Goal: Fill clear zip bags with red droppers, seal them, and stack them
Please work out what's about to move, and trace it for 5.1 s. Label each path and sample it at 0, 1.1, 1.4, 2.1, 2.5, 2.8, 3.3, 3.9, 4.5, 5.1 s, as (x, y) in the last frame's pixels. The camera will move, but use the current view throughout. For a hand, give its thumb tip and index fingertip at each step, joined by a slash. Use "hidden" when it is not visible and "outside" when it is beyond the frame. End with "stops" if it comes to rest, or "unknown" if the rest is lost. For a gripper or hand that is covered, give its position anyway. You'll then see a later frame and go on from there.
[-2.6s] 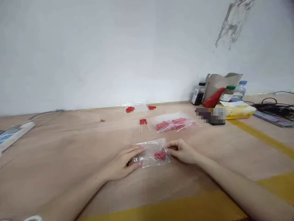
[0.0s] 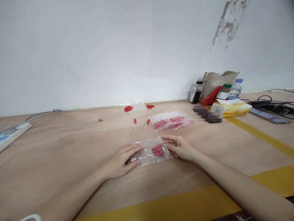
red dropper: (146, 126) (147, 120) (178, 130) (174, 136) (166, 140) (154, 147) hidden hidden hidden hidden
red dropper: (135, 125) (135, 125) (135, 125) (135, 125) (135, 125) (135, 125) (135, 125) (161, 115) (172, 134) (162, 142)
right hand: (164, 145)/(160, 138) (148, 116)/(147, 114) (179, 120)/(182, 117) (176, 130)/(180, 129) (168, 138)/(173, 137) (163, 145)/(162, 144) (138, 123)/(140, 123) (160, 114)/(161, 105) (172, 131)/(178, 126) (165, 143)/(165, 140)

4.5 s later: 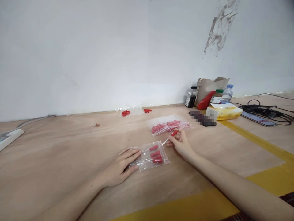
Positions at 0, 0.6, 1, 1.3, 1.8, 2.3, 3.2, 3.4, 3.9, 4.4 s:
clear zip bag of red droppers: (149, 156) (149, 156) (148, 156) (146, 158) (141, 159) (138, 137) stops
red dropper: (169, 139) (159, 147) hidden hidden hidden hidden hidden hidden hidden hidden
left hand: (137, 167)/(143, 152) (137, 167)/(144, 153) (137, 167)/(144, 154) (129, 165)/(138, 156) (160, 173)/(159, 156) (134, 148)/(135, 137) (130, 144)/(133, 143) (131, 143)/(132, 144) stops
right hand: (169, 135)/(175, 131) (163, 147)/(163, 145) (162, 145)/(161, 143) (162, 149)/(164, 152) (164, 161)/(161, 161) (161, 148)/(161, 149) (152, 139)/(151, 140) (152, 139)/(153, 141) (140, 143)/(140, 143) (138, 144)/(140, 143)

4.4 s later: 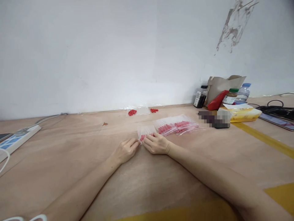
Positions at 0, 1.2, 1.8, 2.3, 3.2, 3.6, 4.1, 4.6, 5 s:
clear zip bag of red droppers: (146, 135) (129, 136) (115, 134) (112, 138) stops
clear zip bag of red droppers: hidden (187, 123) (189, 112) (149, 129) (149, 136) (149, 136) (148, 136) stops
left hand: (138, 144)/(139, 145) (130, 147)/(134, 139) (124, 137)/(124, 136) (143, 140)/(142, 129) (142, 145)/(145, 144) (141, 146)/(145, 145) (142, 145)/(145, 144) (141, 145)/(145, 144) (137, 144)/(139, 145)
right hand: (145, 144)/(146, 143) (184, 131)/(179, 122) (194, 111)/(195, 111) (156, 129)/(155, 129) (159, 140)/(160, 142) (159, 141)/(159, 141) (149, 144)/(147, 143) (153, 142)/(153, 142) (160, 137)/(160, 138)

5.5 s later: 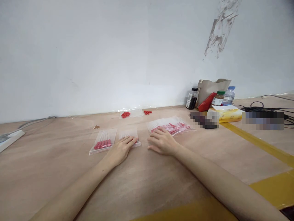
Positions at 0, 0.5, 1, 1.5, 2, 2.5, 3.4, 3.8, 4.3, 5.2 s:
clear zip bag of red droppers: (129, 138) (117, 140) (120, 141) stops
clear zip bag of red droppers: (157, 127) (156, 130) (143, 137) (143, 136) (143, 137) (142, 137) (142, 135) (131, 137) (105, 145) (104, 145)
clear zip bag of red droppers: hidden hidden hidden hidden hidden hidden hidden hidden (161, 129) (146, 134)
left hand: (131, 145)/(138, 139) (123, 148)/(124, 143) (140, 149)/(142, 144) (136, 146)/(139, 145) (136, 144)/(136, 146) (137, 145)/(136, 148) (135, 143)/(135, 142) (132, 138)/(132, 134) (109, 143)/(105, 140) (140, 144)/(144, 142)
right hand: (149, 148)/(150, 142) (161, 134)/(155, 132) (151, 149)/(145, 141) (155, 140)/(156, 143) (149, 142)/(149, 142) (143, 144)/(144, 146) (154, 137)/(157, 139) (153, 149)/(153, 143) (162, 133)/(156, 132) (158, 138)/(156, 139)

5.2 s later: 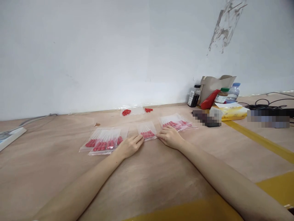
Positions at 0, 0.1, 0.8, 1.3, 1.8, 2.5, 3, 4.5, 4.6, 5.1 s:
clear zip bag of red droppers: (147, 132) (147, 131) (147, 131) (149, 132) (148, 131) (133, 132) (104, 141) (101, 140) stops
clear zip bag of red droppers: hidden hidden hidden hidden hidden hidden (168, 123) (148, 132) stops
left hand: (140, 142)/(145, 140) (140, 141)/(144, 140) (142, 140)/(141, 141) (144, 141)/(144, 143) (139, 139)/(139, 142) (134, 133)/(133, 127) (110, 130)/(106, 130) (142, 141)/(144, 142) stops
right hand: (159, 135)/(157, 136) (159, 135)/(157, 136) (154, 136)/(154, 136) (149, 139)/(150, 141) (159, 132)/(159, 134) (157, 139)/(159, 132) (167, 127)/(163, 126) (149, 140)/(147, 139) (148, 141)/(147, 140) (154, 138)/(151, 138)

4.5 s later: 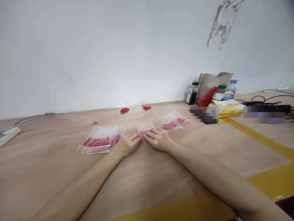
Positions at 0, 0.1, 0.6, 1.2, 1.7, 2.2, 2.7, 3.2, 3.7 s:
clear zip bag of red droppers: (146, 130) (146, 130) (147, 130) (146, 128) (118, 124) (98, 137) stops
clear zip bag of red droppers: hidden hidden hidden hidden (167, 122) (164, 125) (149, 130) (148, 129) (147, 131)
left hand: (140, 139)/(142, 140) (141, 139)/(143, 140) (140, 139)/(142, 140) (138, 137)/(139, 137) (123, 128)/(120, 124) (112, 125)/(106, 124) (144, 143)/(147, 138) (142, 138)/(145, 136) (143, 140)/(145, 139)
right hand: (147, 137)/(145, 137) (146, 139)/(145, 138) (152, 136)/(150, 136) (159, 130)/(161, 133) (164, 135)/(161, 126) (163, 132)/(156, 130) (159, 138)/(155, 134) (157, 134)/(154, 135) (152, 139)/(150, 137)

